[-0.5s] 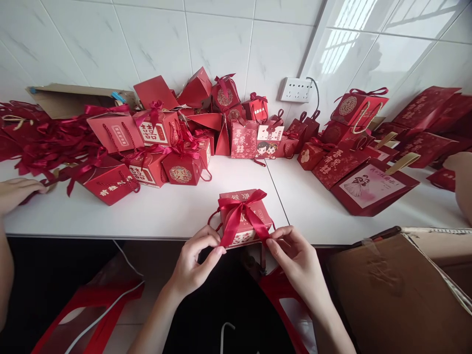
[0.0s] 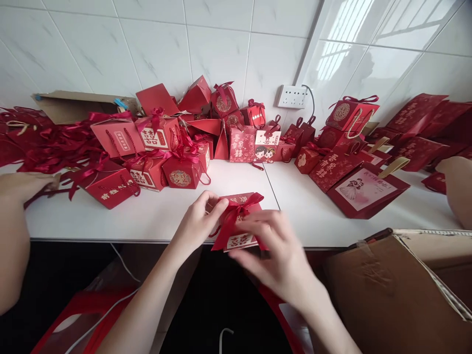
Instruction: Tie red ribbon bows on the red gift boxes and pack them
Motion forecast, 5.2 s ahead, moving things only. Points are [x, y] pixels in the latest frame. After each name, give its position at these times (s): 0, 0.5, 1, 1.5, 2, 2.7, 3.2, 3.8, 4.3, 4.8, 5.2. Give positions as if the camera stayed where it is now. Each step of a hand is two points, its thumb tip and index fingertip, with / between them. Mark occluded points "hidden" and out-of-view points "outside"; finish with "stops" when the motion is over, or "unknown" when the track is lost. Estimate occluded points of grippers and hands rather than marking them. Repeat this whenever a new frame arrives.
red gift box with white double-happiness panel and ribbon bow: [240, 221] [240, 222] [242, 222] [242, 223] [242, 223] [265, 227] hidden hidden hidden outside outside
left hand: [223, 200]/[217, 212] [226, 197]/[219, 206] [222, 195]/[213, 208] [224, 199]/[218, 211] [220, 201]/[215, 212] [262, 251]/[274, 255] [247, 192]/[244, 199] [270, 229]/[297, 221] [271, 228]/[296, 220] [283, 228]/[304, 223] [271, 228]/[296, 222]
right hand: [251, 236]/[253, 225] [240, 250]/[230, 248] [270, 251]/[257, 246] [261, 197]/[269, 216] [278, 206]/[270, 211] [261, 249]/[306, 215] [321, 277]/[420, 247] unknown

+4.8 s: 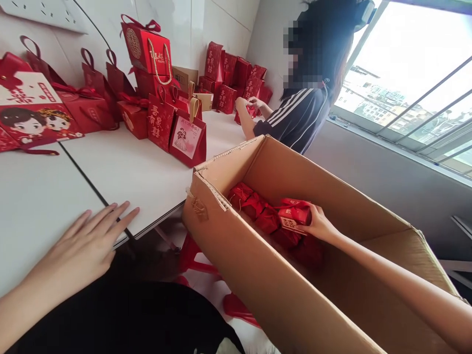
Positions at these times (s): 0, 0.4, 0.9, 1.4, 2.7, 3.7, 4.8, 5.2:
red gift box with white double-happiness panel and ribbon bow: [295, 216] [244, 182] [232, 193] hidden hidden hidden hidden hidden
left hand: [112, 237]/[139, 212] [100, 248]/[137, 213] [139, 254]/[141, 216] unknown
right hand: [294, 222]/[299, 203] [246, 193]/[256, 180] unknown

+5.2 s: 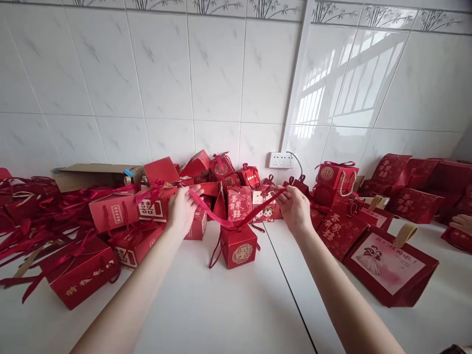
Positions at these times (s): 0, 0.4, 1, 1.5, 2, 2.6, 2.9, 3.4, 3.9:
red gift box with round gold emblem and ribbon bow: [239, 246] [241, 255] [240, 261] [244, 258] [241, 270] [241, 273] [241, 274] [245, 273] [249, 274]
left hand: [190, 189]/[190, 191] [234, 173]/[239, 169] [214, 207]/[204, 218] [235, 242]/[223, 241] [232, 254]/[213, 255] [227, 259]/[209, 261] [225, 260]/[208, 263] [229, 261]/[216, 269] [229, 257]/[218, 265]
right hand: [285, 186]/[285, 192] [249, 178]/[244, 173] [262, 198]/[267, 208] [251, 239]/[253, 240] [254, 246]/[266, 259] [261, 262]/[266, 269] [261, 262]/[270, 267] [264, 259]/[271, 269] [251, 256]/[243, 260]

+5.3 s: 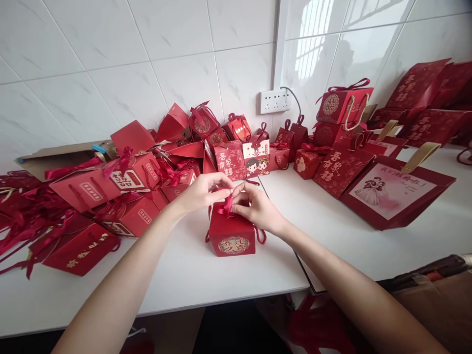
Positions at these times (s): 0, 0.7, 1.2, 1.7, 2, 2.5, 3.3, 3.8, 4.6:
left hand: [231, 191]/[233, 190] [226, 212]/[228, 212] [225, 202]/[227, 206] [226, 201]/[225, 207] [225, 196]/[226, 206] stops
right hand: [229, 207]/[235, 198] [230, 203]/[236, 201] [235, 201]/[236, 202] [237, 202]/[236, 203] [238, 202]/[236, 203] [234, 203]/[233, 204] [231, 219]/[232, 218] [233, 214]/[231, 214] [235, 213]/[232, 216]

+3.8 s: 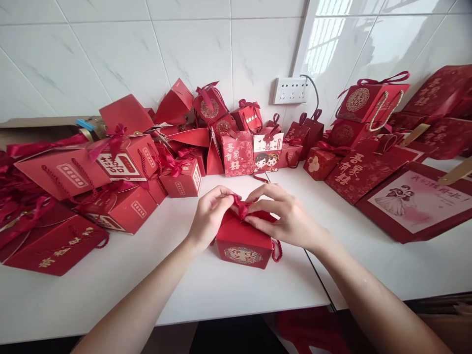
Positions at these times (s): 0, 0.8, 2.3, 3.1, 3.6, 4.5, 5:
red gift box with round gold emblem and ribbon bow: [245, 239] [242, 242] [250, 242] [246, 226] stops
left hand: [235, 197]/[236, 202] [237, 198]/[238, 205] [227, 231]/[222, 232] [226, 209]/[222, 217] [227, 214]/[229, 220] [228, 217]/[244, 218] [227, 218]/[244, 219]
right hand: [248, 218]/[246, 217] [250, 216]/[247, 220] [270, 232]/[280, 238] [265, 205]/[256, 214] [256, 214]/[262, 216] [257, 185]/[263, 195] [241, 182]/[246, 184]

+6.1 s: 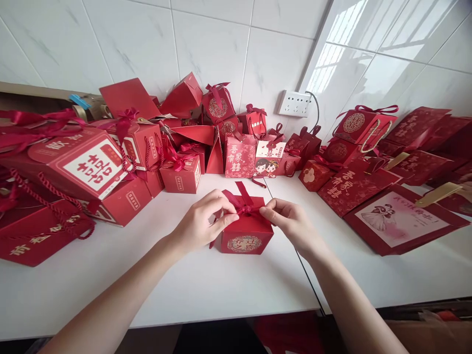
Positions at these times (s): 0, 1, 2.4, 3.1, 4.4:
red gift box with round gold emblem and ribbon bow: [245, 227] [244, 230] [248, 234] [247, 239] [233, 237]
left hand: [236, 214]/[232, 219] [230, 203]/[211, 221] [232, 222]/[215, 224] [231, 232]/[233, 195] [228, 209]/[233, 216]
right hand: [260, 206]/[267, 218] [265, 211]/[270, 234] [273, 213]/[284, 230] [290, 214]/[274, 208] [228, 259]/[219, 262]

